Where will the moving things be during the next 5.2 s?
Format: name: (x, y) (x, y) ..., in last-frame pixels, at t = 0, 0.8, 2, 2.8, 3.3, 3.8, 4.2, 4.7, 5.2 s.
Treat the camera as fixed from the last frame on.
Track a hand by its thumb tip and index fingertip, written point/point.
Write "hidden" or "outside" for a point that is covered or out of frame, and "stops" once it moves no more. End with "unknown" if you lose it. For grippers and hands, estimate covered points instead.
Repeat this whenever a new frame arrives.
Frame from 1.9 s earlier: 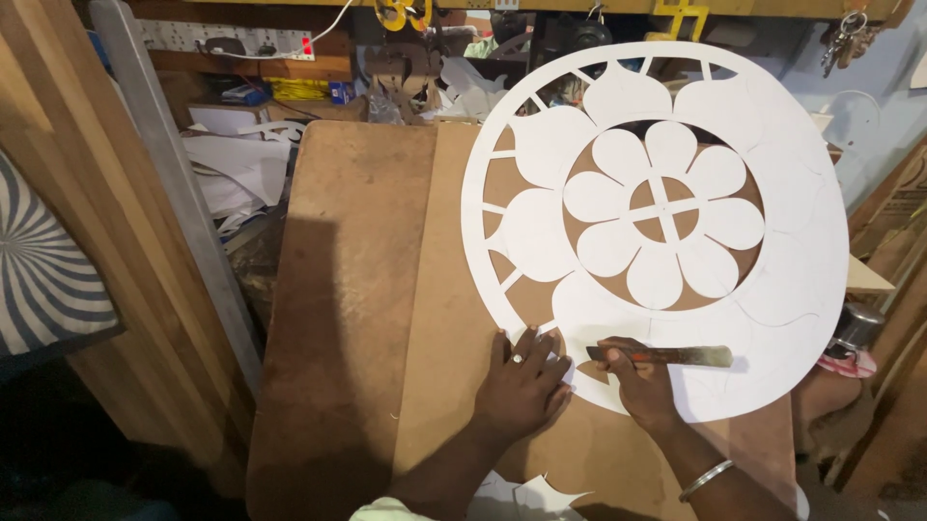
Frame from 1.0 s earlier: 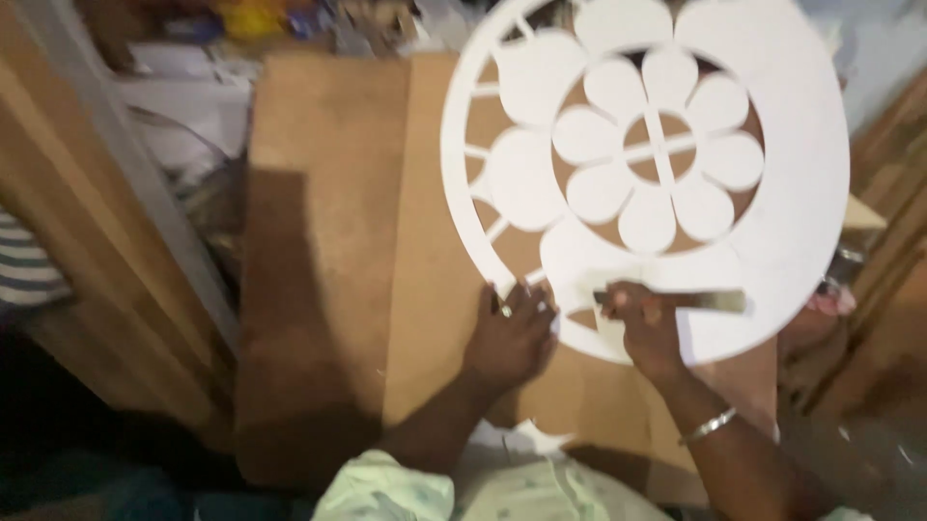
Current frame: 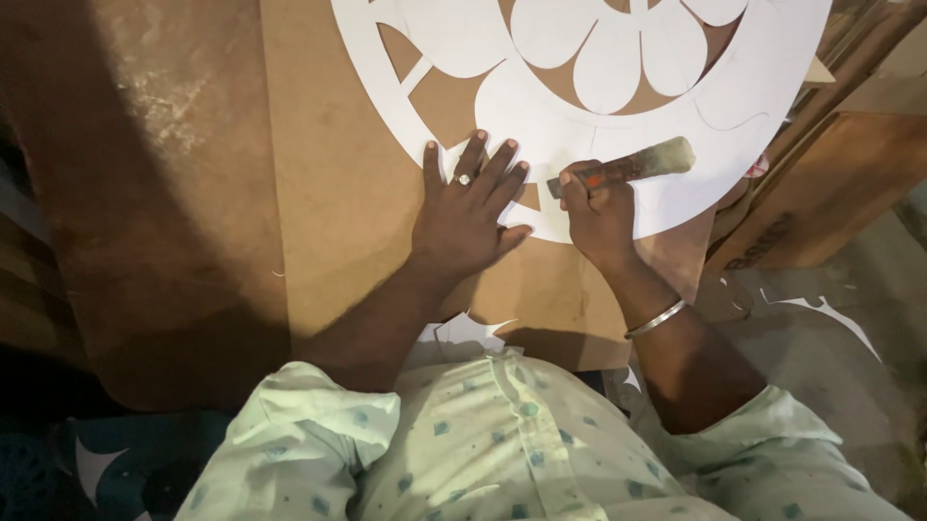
white circular floral cutout sheet: (630, 14) (630, 14) outside outside outside outside outside stops
flat metal cutting knife: (623, 169) (610, 147) (676, 202) (754, 170) (701, 184) (637, 179) (633, 187) (631, 168) (628, 160)
left hand: (526, 233)/(522, 167) (528, 236)/(525, 157) (527, 228)/(523, 153) (483, 225)/(457, 150) (500, 240)/(507, 190) (502, 231)/(500, 192) (498, 214)/(495, 175) (504, 224)/(497, 170) (515, 237)/(505, 171)
right hand: (568, 177)/(564, 180) (557, 172)/(558, 175) (634, 199)/(626, 187) (698, 162)/(701, 128) (661, 150)/(653, 128) (582, 180)/(573, 182) (580, 187)/(574, 187) (579, 167)/(573, 179) (577, 164)/(572, 174)

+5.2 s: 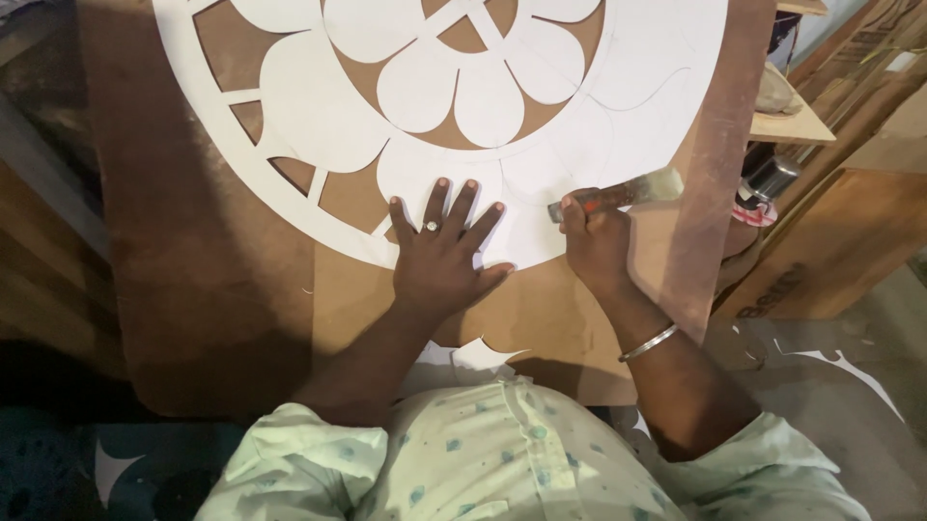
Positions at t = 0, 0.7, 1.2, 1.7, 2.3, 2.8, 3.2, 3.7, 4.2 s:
white circular floral cutout sheet: (468, 10) (468, 10) (468, 10) (468, 10) (468, 10) (468, 10) (468, 10) outside outside
flat metal cutting knife: (616, 195) (604, 190) (598, 203) (623, 191) (614, 181) (606, 188) (602, 189) (631, 234) (604, 262)
right hand: (568, 199)/(564, 208) (559, 209)/(560, 212) (557, 223)/(558, 228) (571, 203)/(570, 209) (567, 196)/(566, 198) (564, 211)/(566, 215) (562, 215)/(566, 225) (594, 204)/(592, 183) (580, 234)/(575, 204)

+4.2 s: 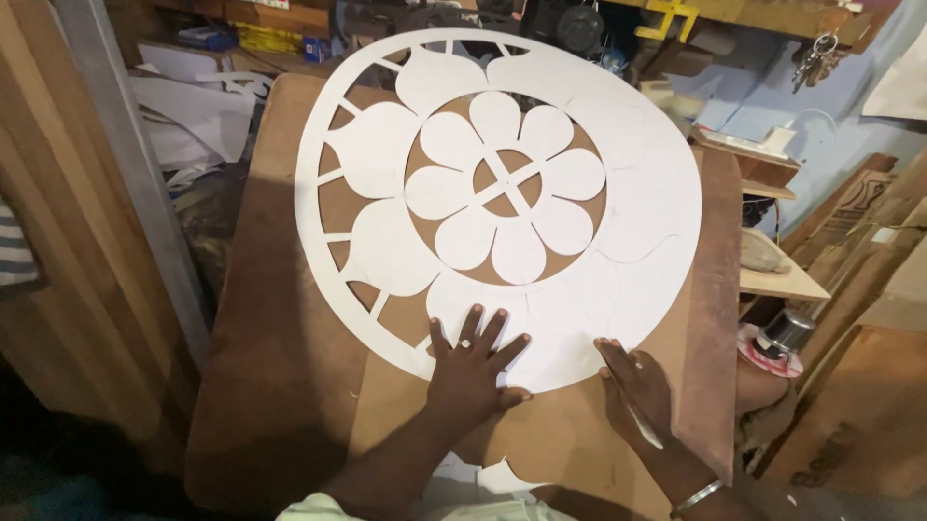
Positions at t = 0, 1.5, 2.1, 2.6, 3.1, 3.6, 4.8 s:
white circular floral cutout sheet: (505, 182) (565, 208) stops
flat metal cutting knife: (629, 397) (636, 456) (644, 461) (666, 416) (635, 327) (629, 317) (625, 310)
left hand: (531, 401)/(524, 337) (516, 415)/(527, 338) (525, 379)/(528, 323) (522, 374)/(526, 321) (535, 377)/(538, 327) stops
right hand: (605, 368)/(600, 341) (607, 420)/(601, 393) (610, 421)/(607, 396) (624, 389)/(618, 374) (592, 324)/(586, 325) (585, 316)/(580, 324) (582, 314)/(577, 321)

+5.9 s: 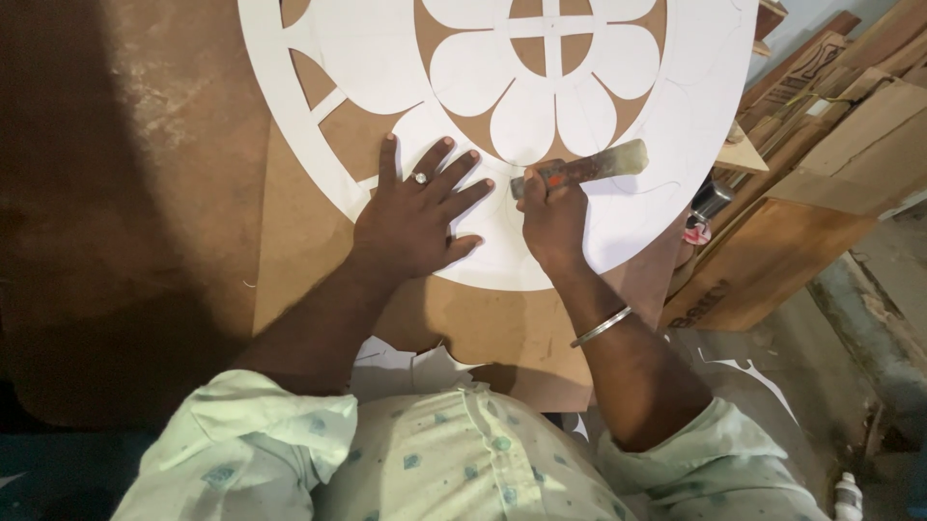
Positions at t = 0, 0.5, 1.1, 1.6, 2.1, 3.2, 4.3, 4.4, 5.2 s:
flat metal cutting knife: (581, 171) (578, 171) (578, 171) (576, 171) (576, 173) (571, 175) (562, 183) (561, 185) (556, 192)
right hand: (533, 174)/(527, 180) (531, 176)/(525, 182) (531, 180)/(525, 185) (529, 183)/(523, 188) (525, 185)/(522, 193) (520, 194)/(521, 199) (523, 211)/(526, 211) (523, 213)/(524, 212) (527, 226)/(530, 223)

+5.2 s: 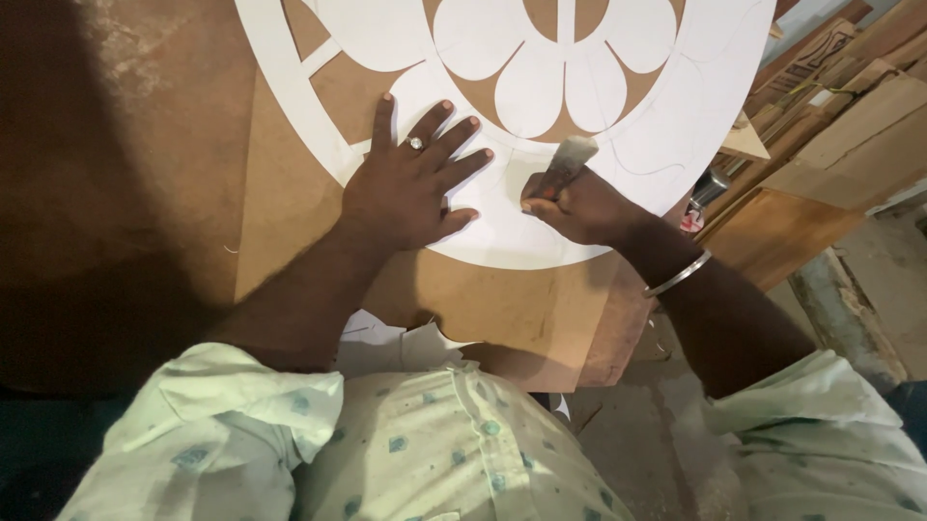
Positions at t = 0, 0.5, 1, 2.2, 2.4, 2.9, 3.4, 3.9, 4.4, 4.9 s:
white circular floral cutout sheet: (565, 7) (565, 7) (565, 7) (602, 157) (606, 155) (599, 163) stops
flat metal cutting knife: (559, 172) (558, 176) (607, 169) (489, 246) (534, 182) (539, 2) outside outside outside outside
left hand: (471, 216)/(483, 152) (472, 217)/(484, 152) (468, 224)/(482, 150) (432, 108)/(425, 4) (430, 105)/(424, 17) (425, 98)/(408, 18) (423, 103)/(408, 19) (422, 102)/(402, 15) stops
right hand: (527, 206)/(530, 203) (533, 213)/(534, 210) (548, 195)/(545, 185) (453, 219)/(435, 189) (482, 167)/(468, 149) (476, 9)/(468, 21) (472, 2)/(466, 19) outside/(462, 24) (466, 3)/(458, 17) (457, 10)/(452, 22)

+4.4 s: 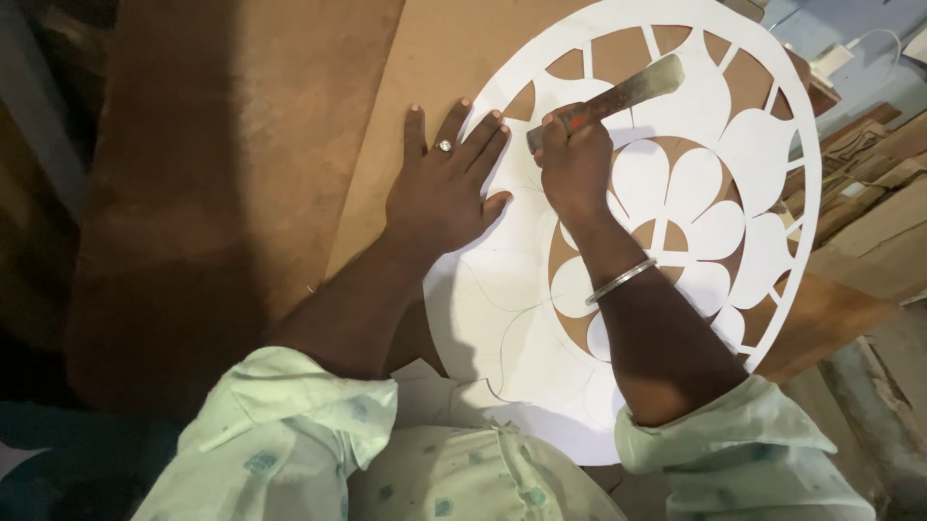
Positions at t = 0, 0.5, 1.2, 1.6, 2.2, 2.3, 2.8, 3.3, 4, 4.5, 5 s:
flat metal cutting knife: (607, 104) (599, 107) (592, 109) (592, 110) (586, 113) (587, 113) (583, 118) (580, 123) (579, 131) (584, 138) (589, 143)
right hand: (552, 119)/(542, 128) (545, 124)/(538, 132) (539, 132)/(536, 141) (537, 139)/(534, 149) (537, 148)/(540, 157) (538, 149)/(540, 157) (540, 158)/(541, 164) (540, 167)/(543, 165) (547, 177)/(554, 177) (554, 181)/(554, 182) (560, 186)/(564, 186)

